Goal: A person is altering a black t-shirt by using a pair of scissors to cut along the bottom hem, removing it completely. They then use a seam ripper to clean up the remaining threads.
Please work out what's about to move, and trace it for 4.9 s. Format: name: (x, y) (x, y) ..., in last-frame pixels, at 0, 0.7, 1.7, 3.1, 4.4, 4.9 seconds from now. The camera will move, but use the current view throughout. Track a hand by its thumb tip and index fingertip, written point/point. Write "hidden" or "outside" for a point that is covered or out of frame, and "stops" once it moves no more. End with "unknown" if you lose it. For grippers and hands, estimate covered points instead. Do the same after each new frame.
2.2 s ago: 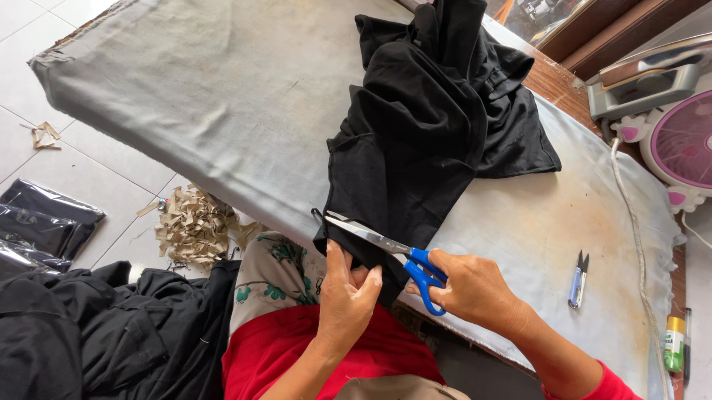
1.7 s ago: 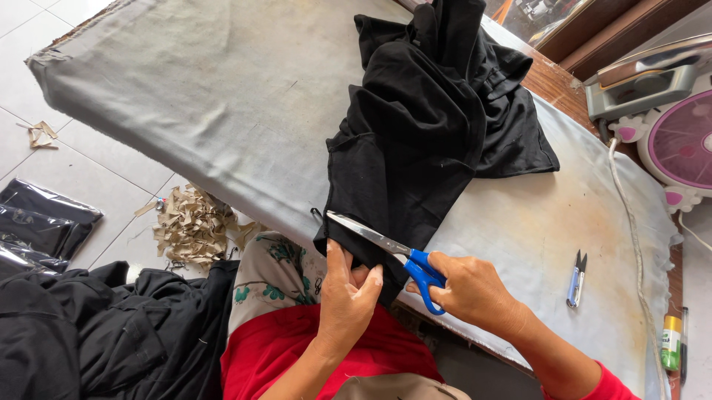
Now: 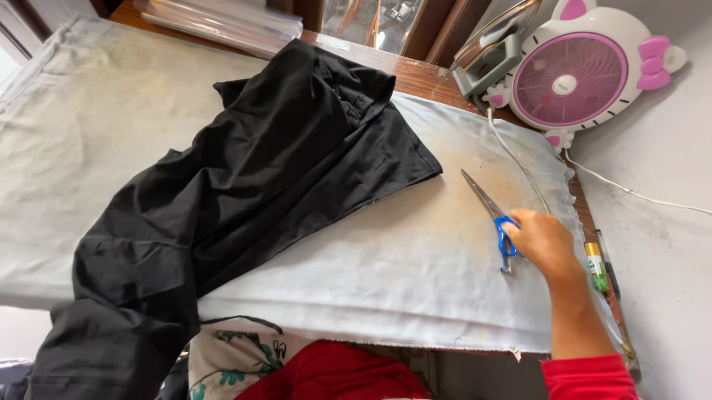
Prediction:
black t-shirt: (250, 183) (254, 185) (264, 174) (259, 160) stops
left hand: (73, 343)/(60, 351) (151, 336)/(130, 316) (156, 285)/(131, 312) (120, 170)/(127, 130) (335, 300)/(323, 312) (278, 237)/(274, 245)
right hand: (505, 234)/(506, 226) (376, 215)/(374, 219) (412, 177)/(404, 170) (438, 217)/(418, 227) (451, 249)/(446, 243) (433, 262)/(438, 262)

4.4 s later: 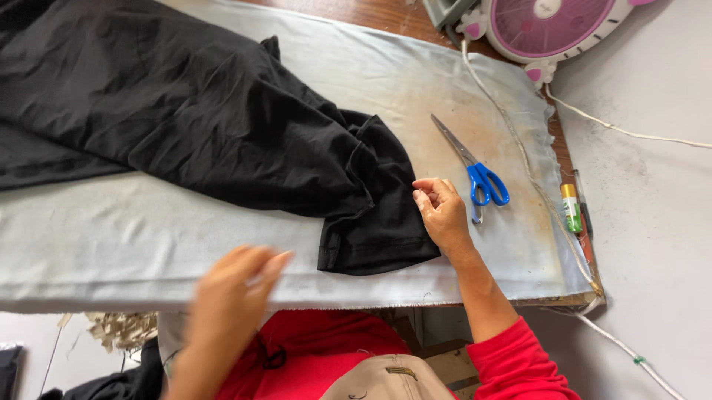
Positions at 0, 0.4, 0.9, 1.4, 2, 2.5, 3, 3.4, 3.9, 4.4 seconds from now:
black t-shirt: (195, 117) (190, 111) (155, 115) (181, 117) (301, 95) (159, 130) (147, 131) (162, 128) (158, 128) (199, 81)
left hand: (287, 267)/(277, 280) (212, 205)/(208, 215) (353, 289)/(338, 270) (262, 341)/(270, 338) (186, 286)/(196, 246) outside/(39, 263) (38, 347)/outside (46, 352)/(19, 321) (32, 342)/(14, 315) outside
right hand: (418, 200)/(414, 194) (397, 216)/(403, 215) (365, 244)/(348, 240) (272, 103)/(258, 106) outside (168, 45)/(168, 37) (207, 171)/(203, 185) (181, 284)/(166, 287) (184, 273)/(165, 288) outside

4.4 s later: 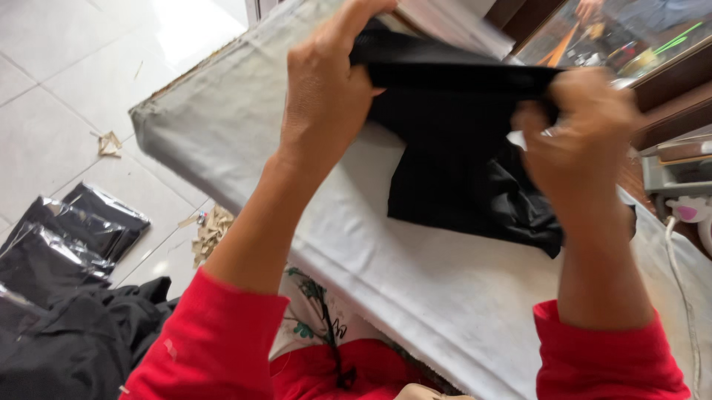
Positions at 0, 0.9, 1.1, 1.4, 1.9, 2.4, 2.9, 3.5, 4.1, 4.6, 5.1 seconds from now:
black t-shirt: (467, 150) (431, 161) (442, 162) (451, 167) (453, 165) (440, 165) (424, 162) (424, 162) (424, 162) (422, 164) (407, 159)
blue-handled scissors: (641, 340) (641, 340) (641, 340) (641, 340) (641, 340) (641, 340) (644, 339) (649, 346) (647, 326) (649, 344) (647, 335)
left hand: (328, 112)/(346, 76) (259, 212)/(278, 173) (268, 227)/(295, 198) (309, 152)/(303, 152) (300, 124)/(288, 130) (311, 154)/(295, 136) unknown
right hand: (535, 111)/(548, 118) (375, 266)/(353, 263) (383, 273)/(357, 272) (389, 283)/(359, 277) (389, 286)/(362, 275) (515, 332)/(511, 311) outside/(662, 384) outside/(631, 398) (637, 358)/(660, 354) (652, 377)/(640, 368) (622, 353)/(613, 326)

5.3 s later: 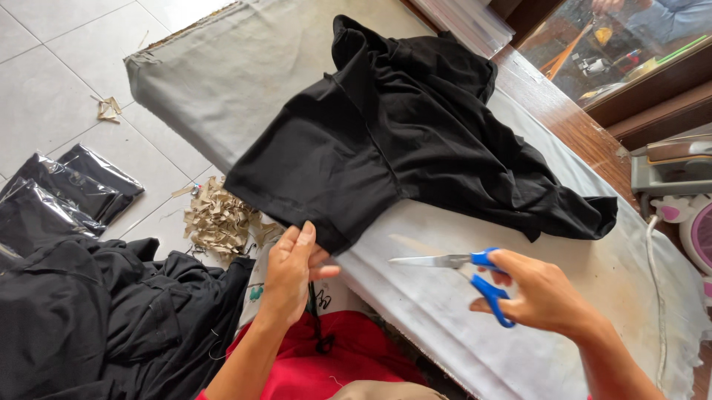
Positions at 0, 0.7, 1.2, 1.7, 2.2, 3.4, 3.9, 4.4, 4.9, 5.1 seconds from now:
blue-handled scissors: (465, 267) (425, 243) (423, 242) (426, 242) (423, 243) (419, 276) (423, 282) (423, 280) (420, 276) (413, 275)
left hand: (313, 232)/(324, 238) (309, 251)/(324, 252) (310, 251)/(324, 247) (307, 252)/(316, 267) (303, 249)/(307, 263) (343, 275)/(335, 246) (357, 283)/(352, 254) (347, 271)/(339, 238) (347, 275)/(342, 243) (352, 278)/(346, 246)
right hand: (473, 316)/(488, 284) (458, 265)/(469, 252) (458, 260)/(463, 253) (454, 261)/(469, 253) (448, 268)/(464, 251) (433, 310)/(459, 299) (447, 312)/(464, 313) (429, 308)/(458, 310) (432, 304)/(461, 306) (417, 311)/(441, 293)

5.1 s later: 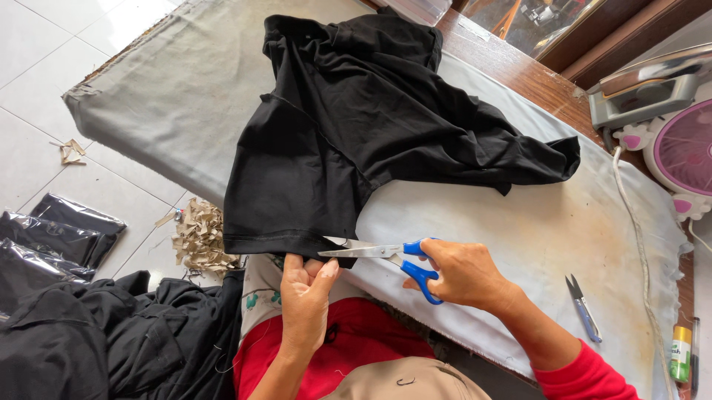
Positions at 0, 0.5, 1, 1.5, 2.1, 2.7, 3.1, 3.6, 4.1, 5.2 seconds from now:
blue-handled scissors: (395, 254) (399, 249) (383, 244) (370, 241) (362, 240) (366, 239) (360, 234) (352, 233) (355, 232) (367, 230)
left hand: (334, 269)/(324, 240) (311, 257)/(304, 235) (314, 260)/(298, 232) (320, 263)/(301, 233) (298, 257)/(284, 239) (303, 259)/(278, 229) (305, 258)/(279, 227) (287, 252)/(265, 222) (304, 254)/(272, 220) (309, 249)/(286, 217)
right hand: (407, 288)/(427, 267) (416, 273)/(440, 267) (404, 266)/(426, 259) (390, 273)/(413, 254) (379, 276)/(400, 253) (384, 269)/(410, 255) (381, 261)/(405, 249) (372, 258)/(390, 247) (369, 271)/(390, 245) (382, 261)/(409, 246)

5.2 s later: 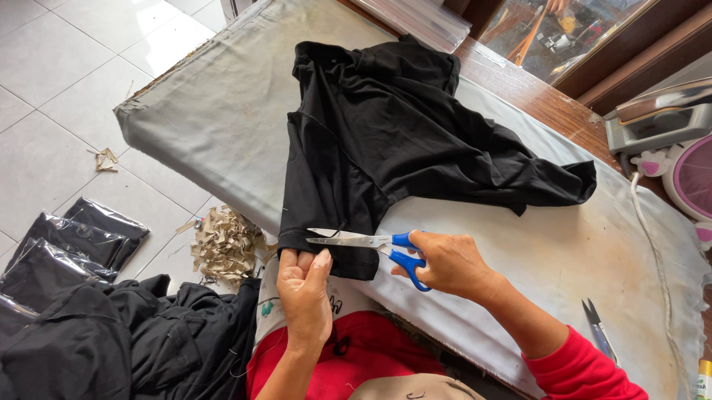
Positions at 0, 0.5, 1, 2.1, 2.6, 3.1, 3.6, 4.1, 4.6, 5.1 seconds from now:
black t-shirt: (389, 148) (389, 147) (393, 146) (400, 147) (406, 149) (389, 132) (441, 191) (439, 198) (445, 202) (444, 204)
blue-handled scissors: (382, 243) (386, 243) (388, 243) (387, 229) (351, 115) (398, 10) (580, 225) (472, 319) (479, 378) (474, 367)
left hand: (327, 259)/(306, 227) (333, 259)/(308, 226) (347, 262)/(320, 226) (387, 285)/(368, 260) (352, 258)/(368, 271) (256, 154)/(289, 152) (420, 329)/(423, 300) (402, 327)/(409, 311) (386, 305)/(397, 303) (388, 309)/(394, 317)
right hand: (396, 275)/(422, 261) (403, 267)/(429, 262) (401, 270)/(431, 264) (387, 270)/(389, 266) (339, 160)/(354, 156) (378, 36)/(385, 29) (545, 247)/(545, 248) (459, 371)/(476, 360) outside outside

